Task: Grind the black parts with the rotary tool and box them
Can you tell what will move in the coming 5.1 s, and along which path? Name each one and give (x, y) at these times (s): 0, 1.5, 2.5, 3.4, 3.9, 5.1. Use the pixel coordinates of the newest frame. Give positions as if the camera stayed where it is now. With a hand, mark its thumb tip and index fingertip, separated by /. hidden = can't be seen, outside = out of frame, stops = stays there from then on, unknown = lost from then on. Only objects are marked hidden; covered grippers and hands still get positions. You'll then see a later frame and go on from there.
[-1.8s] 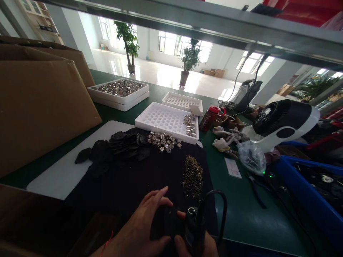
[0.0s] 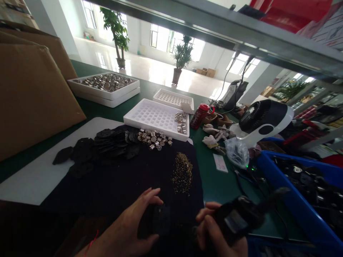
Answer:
black corded rotary tool: hidden (238, 205) (222, 190) (218, 210) (211, 205) (246, 206)
left hand: (144, 233)/(158, 192) (145, 233)/(160, 194) (147, 233)/(160, 194) (148, 234)/(160, 196) (151, 232)/(161, 196) (147, 232)/(160, 197)

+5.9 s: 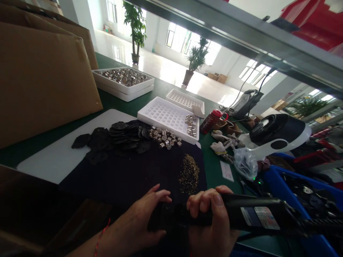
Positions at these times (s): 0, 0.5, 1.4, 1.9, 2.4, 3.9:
black corded rotary tool: (238, 213) (248, 218) (263, 224) (251, 210) (261, 221) (239, 216)

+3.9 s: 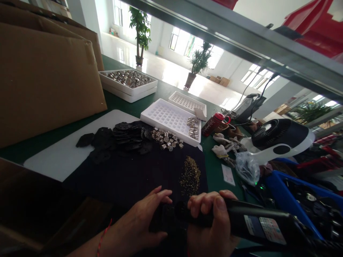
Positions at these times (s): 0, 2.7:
left hand: (155, 231)/(170, 194) (169, 149)/(168, 144)

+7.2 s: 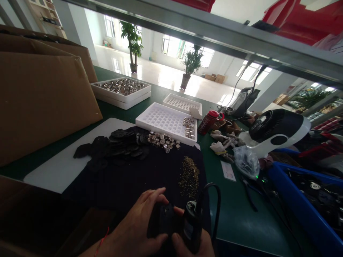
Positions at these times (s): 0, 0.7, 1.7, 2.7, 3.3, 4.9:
black corded rotary tool: hidden (189, 224) (268, 240) (263, 217) (274, 228) hidden
left hand: (156, 231)/(165, 191) (156, 232)/(164, 192) (154, 229)/(166, 194) (152, 225)/(166, 195) (154, 228)/(166, 194) (158, 232)/(168, 197)

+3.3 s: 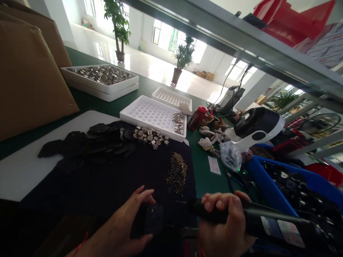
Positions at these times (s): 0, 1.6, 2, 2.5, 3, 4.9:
black corded rotary tool: (254, 220) hidden (267, 219) (247, 205) (255, 212) hidden
left hand: (139, 228)/(152, 192) (143, 231)/(154, 195) (140, 228)/(153, 195) (138, 226)/(152, 196) (139, 228)/(152, 196) (147, 232)/(156, 198)

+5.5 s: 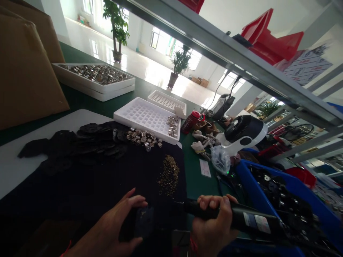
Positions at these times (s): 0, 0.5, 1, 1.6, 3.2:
black corded rotary tool: (237, 216) (237, 216) (216, 221) (202, 217) hidden
left hand: (129, 230)/(143, 201) (128, 231)/(143, 201) (133, 237)/(145, 200) (137, 236)/(146, 200) (131, 216)/(131, 187)
right hand: (224, 195)/(227, 196) (224, 194)/(227, 195) (199, 199)/(202, 198) (185, 194)/(188, 194) unknown

